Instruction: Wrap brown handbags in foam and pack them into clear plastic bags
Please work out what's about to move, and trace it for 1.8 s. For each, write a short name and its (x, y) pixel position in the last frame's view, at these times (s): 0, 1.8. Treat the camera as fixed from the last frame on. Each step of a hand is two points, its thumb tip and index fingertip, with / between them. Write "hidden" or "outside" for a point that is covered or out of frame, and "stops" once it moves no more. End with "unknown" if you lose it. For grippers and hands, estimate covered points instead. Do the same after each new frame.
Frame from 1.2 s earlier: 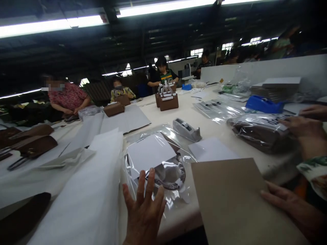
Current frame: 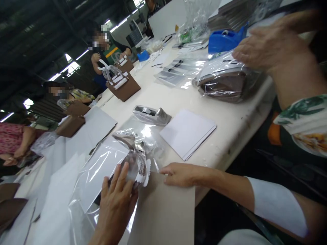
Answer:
brown cardboard sheet: (165, 211) (149, 185)
wrapped handbag in clear plastic bag: (117, 170) (102, 174)
left hand: (133, 188)/(133, 186) (123, 187)/(125, 183)
right hand: (168, 181)/(164, 184) (160, 177)/(156, 170)

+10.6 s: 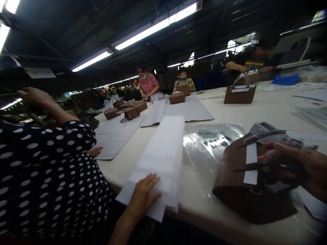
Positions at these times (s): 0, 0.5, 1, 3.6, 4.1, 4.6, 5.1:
brown handbag: hidden (322, 180) hidden (214, 156) stops
white foam sheet: (158, 160) (176, 148) (225, 159) (222, 131) (245, 117) (238, 111) (235, 136)
left hand: (158, 193)/(160, 179) (204, 144)/(203, 139) (240, 212)/(243, 207) unknown

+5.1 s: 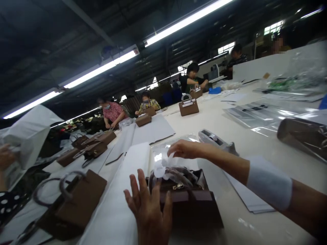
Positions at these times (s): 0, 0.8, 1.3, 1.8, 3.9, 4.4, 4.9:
brown handbag: (185, 203) (185, 203) (173, 217) (172, 216) (189, 217) (192, 214) (194, 211)
white foam sheet: (168, 165) (169, 175) (182, 195) (202, 230) (176, 168) (170, 165) (189, 197)
left hand: (166, 194)/(162, 185) (164, 200)/(165, 203) (174, 238)/(177, 232) outside (181, 231)/(183, 231) (157, 173)/(151, 151) (179, 216)/(176, 215)
right hand: (174, 157)/(170, 158) (173, 171)/(171, 160) (164, 174)/(163, 168) (163, 160)/(167, 163) (174, 154)/(175, 156) unknown

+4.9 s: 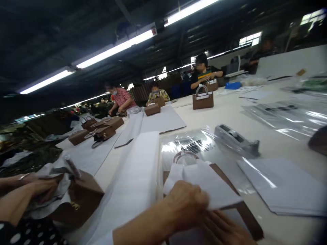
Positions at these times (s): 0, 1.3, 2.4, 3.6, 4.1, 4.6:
brown handbag: (209, 201) (186, 196) (184, 200) (192, 200) stops
white foam sheet: (202, 187) (186, 191) (184, 196) (191, 195) stops
piece of clear tape: hidden hidden hidden hidden (261, 139) (253, 150)
left hand: (202, 203)/(198, 202) (222, 215)/(225, 199) (235, 224)/(235, 209) unknown
right hand: (206, 238)/(193, 219) (237, 213)/(239, 207) (232, 192)/(232, 186) (248, 129)/(249, 132) (266, 139)/(269, 139) (256, 152)/(260, 157)

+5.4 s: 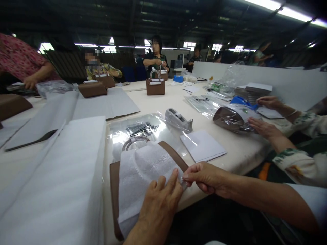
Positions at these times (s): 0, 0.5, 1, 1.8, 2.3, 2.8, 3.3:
brown handbag: (147, 182) (147, 182) (147, 182) (158, 174) (151, 159) (160, 164) (168, 165)
white foam sheet: (146, 178) (146, 178) (146, 178) (154, 174) (156, 168) (158, 164) (163, 164)
piece of clear tape: (182, 179) (187, 186) hidden hidden hidden hidden hidden
left hand: (175, 192)/(180, 182) (174, 194)/(182, 181) (179, 202)/(190, 188) (119, 243)/(105, 226) (148, 202)/(141, 198) (141, 205)/(119, 180) (128, 206)/(130, 208)
right hand: (182, 176)/(185, 181) (189, 185)/(196, 179) (194, 156)/(195, 156) (145, 204)/(124, 189) unknown

